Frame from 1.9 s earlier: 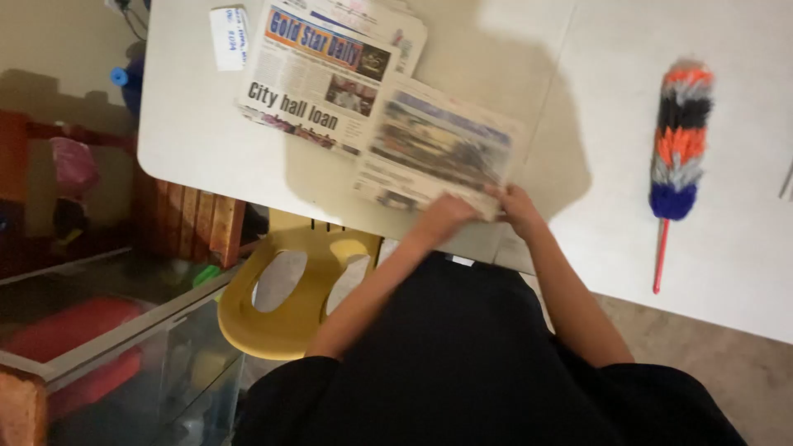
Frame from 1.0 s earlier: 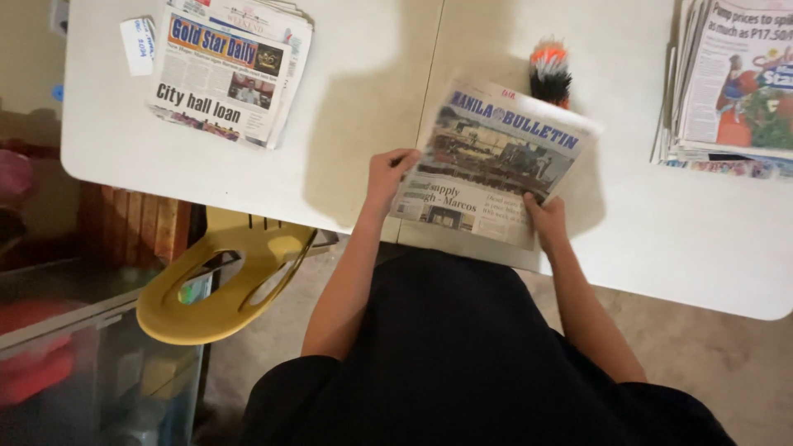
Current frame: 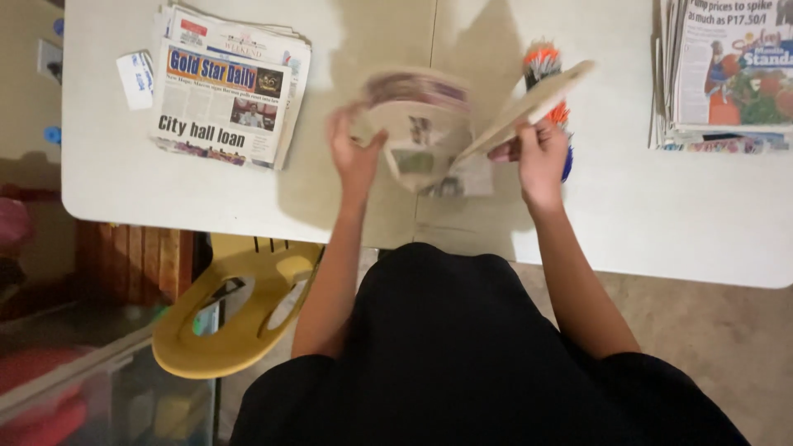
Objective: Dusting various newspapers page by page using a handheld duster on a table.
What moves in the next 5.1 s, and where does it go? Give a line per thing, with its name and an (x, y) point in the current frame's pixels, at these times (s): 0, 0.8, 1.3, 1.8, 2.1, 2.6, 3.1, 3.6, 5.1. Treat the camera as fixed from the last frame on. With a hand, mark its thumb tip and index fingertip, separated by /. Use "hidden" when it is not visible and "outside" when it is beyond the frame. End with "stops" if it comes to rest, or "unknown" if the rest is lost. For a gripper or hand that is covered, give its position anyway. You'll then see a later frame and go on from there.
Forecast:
Manila Bulletin newspaper: (440, 126) (493, 104) (476, 106) (467, 116) (466, 118) (459, 117) (448, 134) (442, 130) (499, 134)
multicolored duster with red handle: (550, 114) (550, 114) (577, 141) (456, 113) (436, 83) (518, 133) (512, 162) (461, 96) (612, 169)
left hand: (390, 130)/(372, 120) (417, 45)/(414, 44) (410, 167)/(387, 129) (395, 216)/(384, 201) (394, 215)/(387, 207) (394, 216)/(389, 204) (393, 230)/(389, 198) (393, 237)/(394, 205) (461, 205)/(457, 173)
right hand: (518, 124)/(503, 131) (602, 164)/(619, 158) (579, 239)/(571, 249) (520, 183)/(524, 187) (497, 157)/(496, 158) (507, 235)/(504, 246) (515, 263)/(518, 265) (492, 182)/(502, 192) (595, 275)/(597, 283)

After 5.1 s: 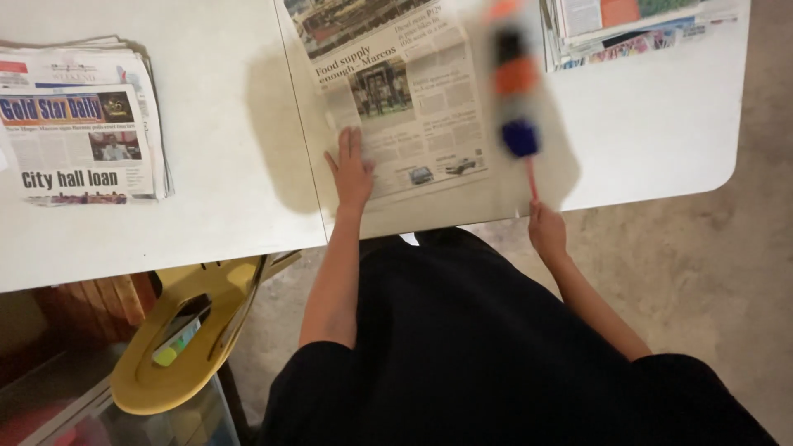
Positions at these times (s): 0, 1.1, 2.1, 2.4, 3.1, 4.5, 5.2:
Manila Bulletin newspaper: (390, 81) (389, 97) (318, 95) (336, 81) (343, 81) (319, 103) (307, 106)
multicolored duster with red handle: (515, 93) (550, 50) (350, 20) (399, 4) (333, 13) (305, 72) (468, 123)
left hand: (372, 166)/(358, 133) (362, 164)/(365, 164) (225, 216)/(234, 214) (234, 197)/(240, 203) (244, 207)/(249, 214) (202, 217)/(204, 213) (256, 183)/(263, 183)
right hand: (528, 208)/(533, 216) (519, 176)/(523, 189) (404, 126)/(414, 107) (438, 117)/(442, 121) (356, 125)/(366, 135) (388, 139)/(404, 159) (482, 235)/(485, 229)

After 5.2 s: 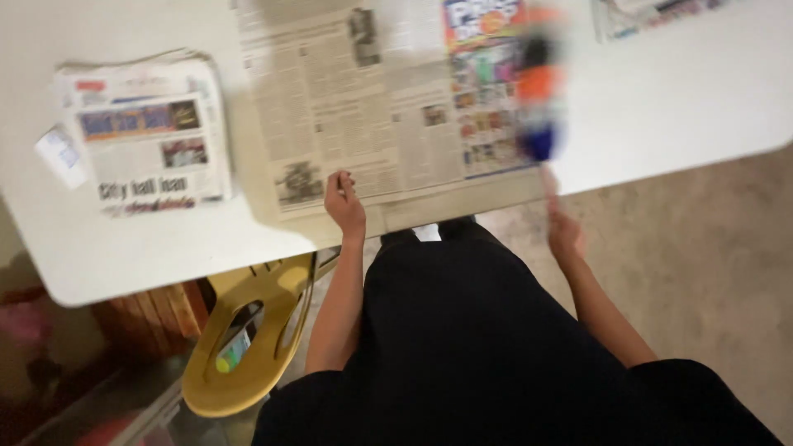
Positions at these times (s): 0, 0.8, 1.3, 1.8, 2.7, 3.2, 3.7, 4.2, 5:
Manila Bulletin newspaper: (390, 93) (411, 87) (419, 98) (402, 92) (409, 75) (403, 76) (398, 79) (387, 90) (408, 80)
multicolored duster with red handle: (538, 99) (597, 78) (605, 64) (495, 76) (333, 52) (319, 170) (377, 79) (402, 140) (570, 71)
left hand: (343, 175)/(348, 175) (538, 166)/(533, 158) (440, 119)/(438, 118) (305, 199)/(307, 190) (297, 197)/(306, 200) (294, 196)/(305, 196) (293, 202)/(286, 198) (294, 207)/(283, 206) (534, 179)/(529, 166)
right hand: (559, 214)/(561, 208) (614, 181)/(608, 196) (613, 175)/(603, 195) (539, 168)/(541, 184) (405, 134)/(420, 146) (414, 196)/(424, 197) (458, 144)/(475, 158) (498, 197)/(508, 198) (602, 167)/(604, 167)

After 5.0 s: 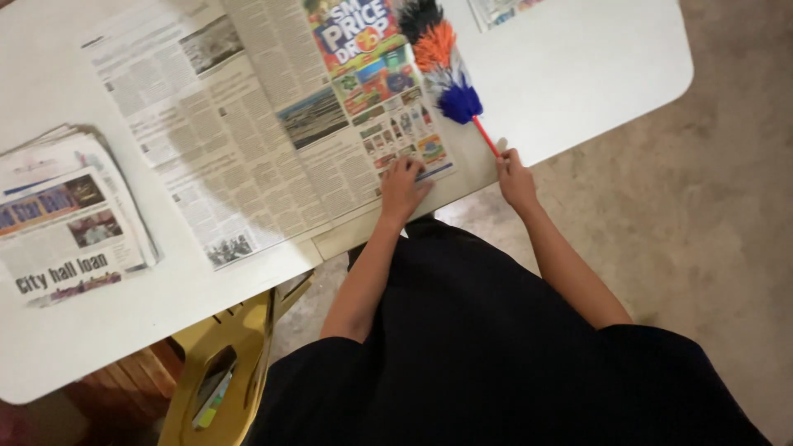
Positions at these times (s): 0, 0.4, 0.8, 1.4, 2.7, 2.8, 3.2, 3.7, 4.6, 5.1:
Manila Bulletin newspaper: (273, 111) (279, 106) (279, 110) (284, 120) (282, 132) (274, 133) (267, 128) (275, 124) (285, 130) (276, 128)
multicolored duster with red handle: (445, 69) (453, 78) (441, 57) (412, 73) (284, 108) (233, 137) (158, 158) (383, 26) (482, 78) (456, 68)
left hand: (430, 184)/(421, 172) (430, 175)/(424, 172) (429, 170)/(423, 169) (265, 189)/(264, 186) (200, 261)/(209, 259) (197, 262)/(205, 259) (198, 263)/(207, 261) (204, 265)/(210, 263) (368, 204)/(366, 201) (418, 188)/(409, 175)
right hand: (498, 157)/(503, 156) (499, 169)/(500, 171) (467, 164)/(473, 160) (457, 168)/(461, 180) (327, 203)/(336, 201) (314, 200)/(328, 200) (248, 165)/(272, 171) (370, 122)/(376, 134) (485, 177)/(489, 187) (492, 157)/(487, 172)

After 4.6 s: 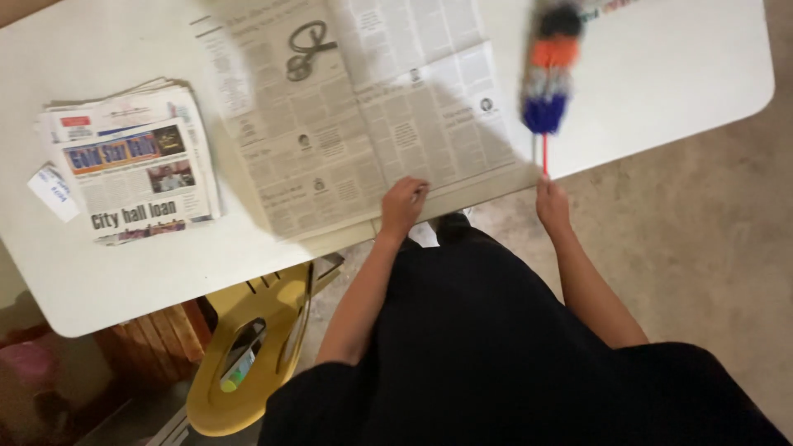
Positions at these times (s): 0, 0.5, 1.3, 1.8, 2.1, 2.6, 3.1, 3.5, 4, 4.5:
Manila Bulletin newspaper: (357, 105) (347, 103) (366, 123) (359, 126) (352, 129) (351, 118) (340, 112) (341, 107) stops
multicolored duster with red handle: (550, 77) (529, 64) (561, 51) (417, 111) (412, 111) (334, 139) (281, 206) (248, 140) (244, 96) (422, 49)
left hand: (427, 188)/(425, 185) (476, 179)/(468, 166) (352, 169)/(341, 164) (266, 239)/(281, 224) (258, 229)/(264, 232) (252, 232)/(272, 232) (254, 232)/(272, 237) (258, 231)/(275, 234) (256, 234)/(274, 236) (255, 242)/(268, 242)
right hand: (540, 177)/(541, 189) (553, 157)/(545, 172) (544, 150)/(540, 170) (472, 189)/(471, 205) (463, 191)/(468, 197) (412, 217)/(415, 207) (362, 220)/(372, 219) (336, 191)/(342, 183) (337, 133)/(349, 138) (461, 152)/(465, 156)

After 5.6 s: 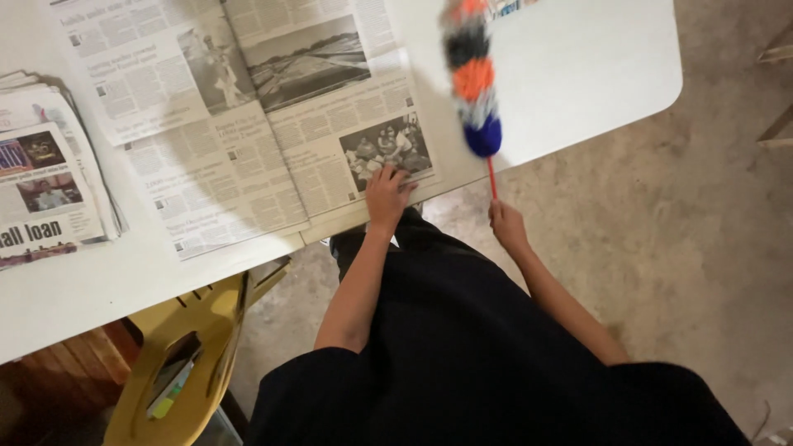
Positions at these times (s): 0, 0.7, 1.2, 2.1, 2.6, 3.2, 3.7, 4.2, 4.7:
Manila Bulletin newspaper: (258, 105) (283, 125) (284, 115) (282, 121) (283, 121) (277, 118) (266, 136) (274, 118) (270, 108)
multicolored duster with red handle: (476, 97) (452, 63) (365, 109) (284, 104) (268, 57) (245, 41) (416, 66) (480, 75) (451, 86)
left hand: (415, 183)/(406, 177) (276, 190)/(275, 185) (178, 258)/(204, 247) (182, 248)/(191, 247) (183, 248)/(192, 247) (188, 251)/(189, 248) (185, 246)/(185, 244) (377, 193)/(366, 195) (429, 180)/(422, 175)
right hand: (496, 198)/(493, 216) (483, 176)/(481, 180) (425, 192)/(430, 202) (344, 202)/(354, 210) (305, 163)/(312, 165) (286, 105)/(298, 118) (436, 186)/(437, 178) (495, 177)/(496, 185) (478, 181)/(479, 201)

